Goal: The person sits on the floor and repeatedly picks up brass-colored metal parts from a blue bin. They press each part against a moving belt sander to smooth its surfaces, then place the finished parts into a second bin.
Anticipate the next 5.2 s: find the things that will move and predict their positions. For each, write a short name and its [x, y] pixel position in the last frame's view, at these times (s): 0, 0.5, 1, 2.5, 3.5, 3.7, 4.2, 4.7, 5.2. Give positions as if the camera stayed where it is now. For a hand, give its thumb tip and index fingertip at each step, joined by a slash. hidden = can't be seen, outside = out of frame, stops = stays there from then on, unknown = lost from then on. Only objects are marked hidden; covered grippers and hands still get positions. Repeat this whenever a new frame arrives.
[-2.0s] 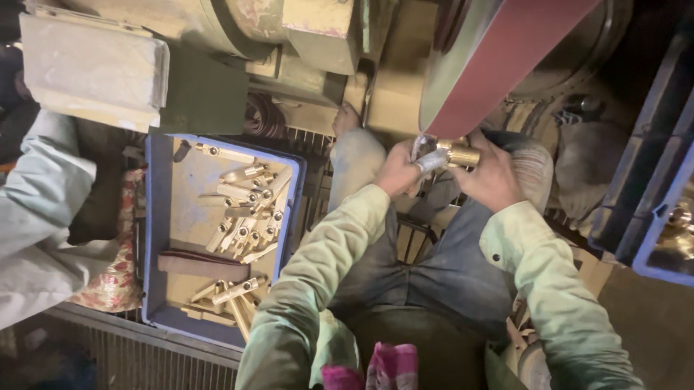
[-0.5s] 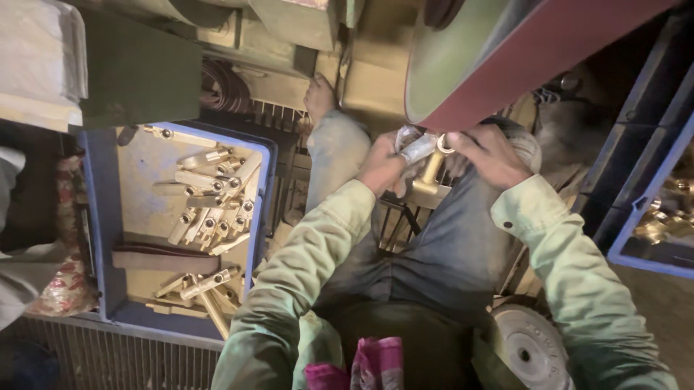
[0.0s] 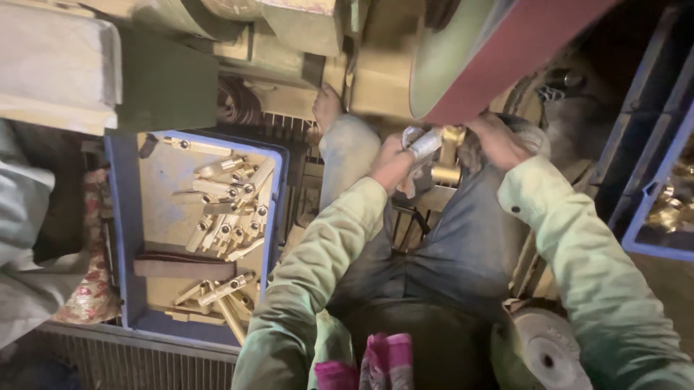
brass faucet body: [451, 145] [465, 250] [504, 267] [458, 128] [456, 141] [456, 137] [450, 130] [456, 135] [464, 263]
left hand: [420, 146]/[429, 138] [423, 275]/[437, 248] [388, 254]/[393, 227] [431, 143]/[434, 134] [436, 144]/[435, 134] [435, 142]/[436, 132] [431, 135]/[433, 126] [435, 154]/[434, 145] [423, 286]/[446, 250]
right hand: [462, 113]/[448, 125] [493, 274]/[469, 226] [490, 305]/[531, 237] [451, 153]/[471, 112] [462, 122]/[463, 110] [464, 112]/[458, 111] [460, 101]/[449, 114] [466, 114]/[452, 131] [494, 271]/[471, 227]

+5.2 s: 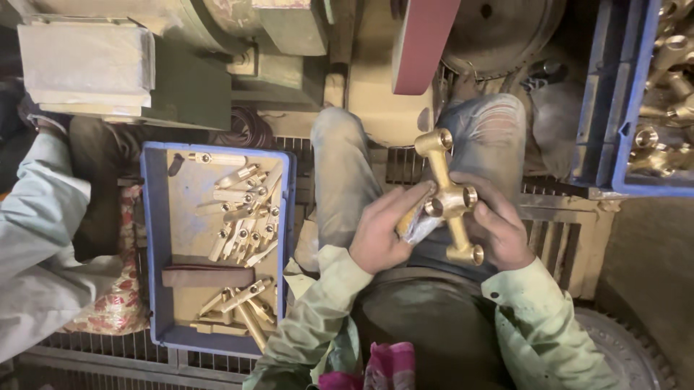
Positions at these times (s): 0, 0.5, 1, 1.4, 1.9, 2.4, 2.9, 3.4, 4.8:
brass faucet body: [450, 199] [475, 205] outside outside hidden hidden hidden hidden hidden
brass faucet body: hidden hidden hidden hidden outside [630, 158] [468, 207] [444, 158] [436, 110]
left hand: [415, 226]/[428, 181] [433, 233]/[442, 194] [396, 209]/[390, 187] [386, 204]/[394, 188] [377, 198]/[386, 182] [422, 195]/[427, 179] [446, 209]/[455, 182] [418, 172]/[425, 149] [418, 120]/[420, 112]
right hand: [479, 203]/[456, 176] [508, 216]/[489, 183] outside outside outside outside [522, 148]/[487, 139] [442, 182]/[458, 145] [439, 103]/[442, 78]

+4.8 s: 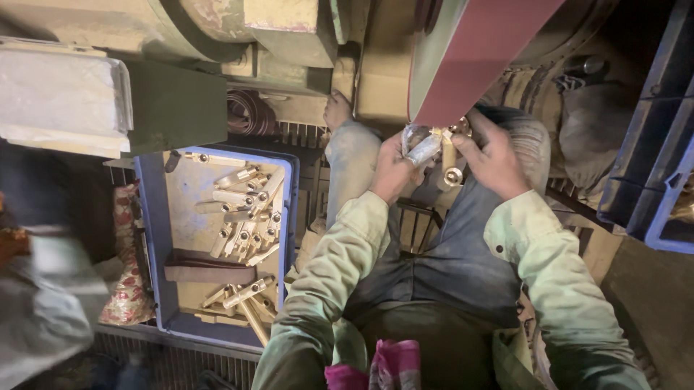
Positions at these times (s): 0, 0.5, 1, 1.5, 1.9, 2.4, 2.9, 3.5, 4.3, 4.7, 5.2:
brass faucet body: [450, 141] [449, 138] [449, 134] [455, 145] [493, 250] outside hidden hidden hidden hidden hidden
brass faucet body: hidden hidden hidden hidden hidden hidden hidden outside [471, 245] [459, 223] [462, 204]
left hand: [429, 149]/[432, 139] [428, 147]/[431, 135] [428, 142]/[432, 131] [435, 167]/[430, 149] [458, 267]/[465, 231] [401, 230]/[396, 205] [414, 203]/[414, 182] [413, 205]/[420, 187] [450, 265]/[458, 224] [440, 233]/[445, 202] [445, 224]/[448, 189]
right hand: [455, 137]/[460, 105] [457, 114]/[451, 113] [458, 108]/[447, 122] [466, 131]/[454, 137] [524, 259]/[501, 216] outside outside outside [518, 199]/[504, 189] [491, 235]/[505, 180] [468, 216]/[475, 185]

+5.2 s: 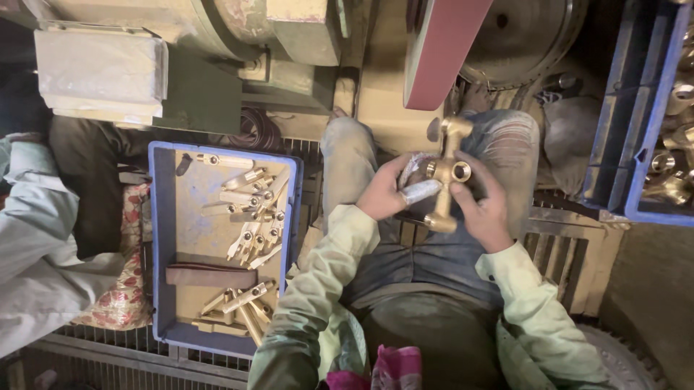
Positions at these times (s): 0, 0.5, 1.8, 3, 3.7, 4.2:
brass faucet body: [448, 172] [463, 207] [440, 117] [442, 124] [450, 131] [445, 122]
left hand: [433, 190]/[435, 159] [435, 207]/[440, 176] [424, 124]/[425, 115] [428, 125]/[427, 122] [430, 144]/[428, 131] [425, 129]/[424, 120]
right hand: [454, 184]/[459, 158] [471, 175]/[460, 169] [442, 131]/[451, 101] [451, 97]/[446, 120] [462, 114]/[454, 128] [446, 103]/[446, 101]

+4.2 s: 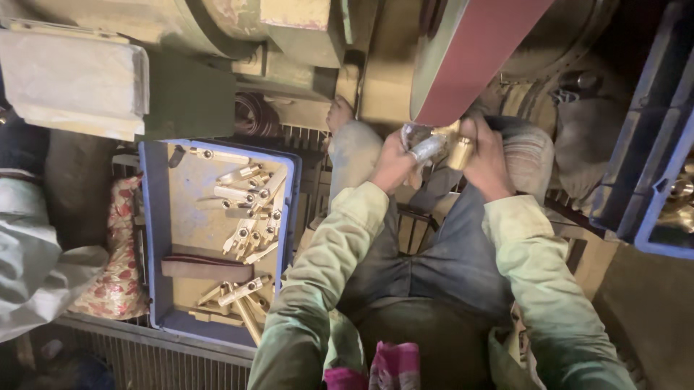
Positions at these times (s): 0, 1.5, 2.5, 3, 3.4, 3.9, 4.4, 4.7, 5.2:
brass faucet body: [454, 141] [455, 215] hidden hidden hidden hidden hidden hidden hidden
brass faucet body: hidden hidden hidden hidden hidden [449, 228] [459, 186] [452, 144] [447, 139]
left hand: [432, 146]/[432, 135] [435, 238]/[438, 209] [400, 218]/[410, 195] [397, 212]/[402, 191] [432, 213]/[436, 194] [423, 232]/[430, 204] [435, 203]/[435, 171] [420, 157]/[425, 140] [431, 146]/[431, 133]
right hand: [458, 123]/[458, 118] [482, 212]/[457, 186] outside outside unknown

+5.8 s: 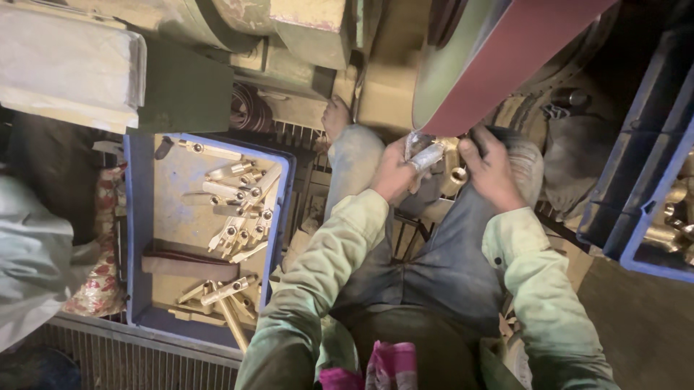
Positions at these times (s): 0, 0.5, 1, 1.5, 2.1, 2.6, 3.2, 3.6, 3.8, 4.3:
brass faucet body: [451, 155] [454, 144] [460, 152] [618, 243] hidden hidden hidden hidden hidden hidden
brass faucet body: hidden hidden hidden hidden hidden outside [502, 271] [466, 239] [462, 220] [461, 209]
left hand: [435, 154]/[435, 145] [435, 152]/[435, 144] [436, 174]/[431, 151] [463, 256]/[466, 223] [403, 221]/[416, 200] [444, 224]/[451, 210] [429, 236]/[439, 215] [441, 237]/[447, 231] [440, 225]/[441, 213] [431, 218]/[439, 194]
right hand: [462, 140]/[462, 120] [466, 128]/[455, 138] [468, 144]/[450, 154] [640, 257]/[647, 222] outside outside [562, 229]/[524, 223] [521, 193]/[488, 177] [481, 219]/[488, 185] [453, 222]/[466, 195]

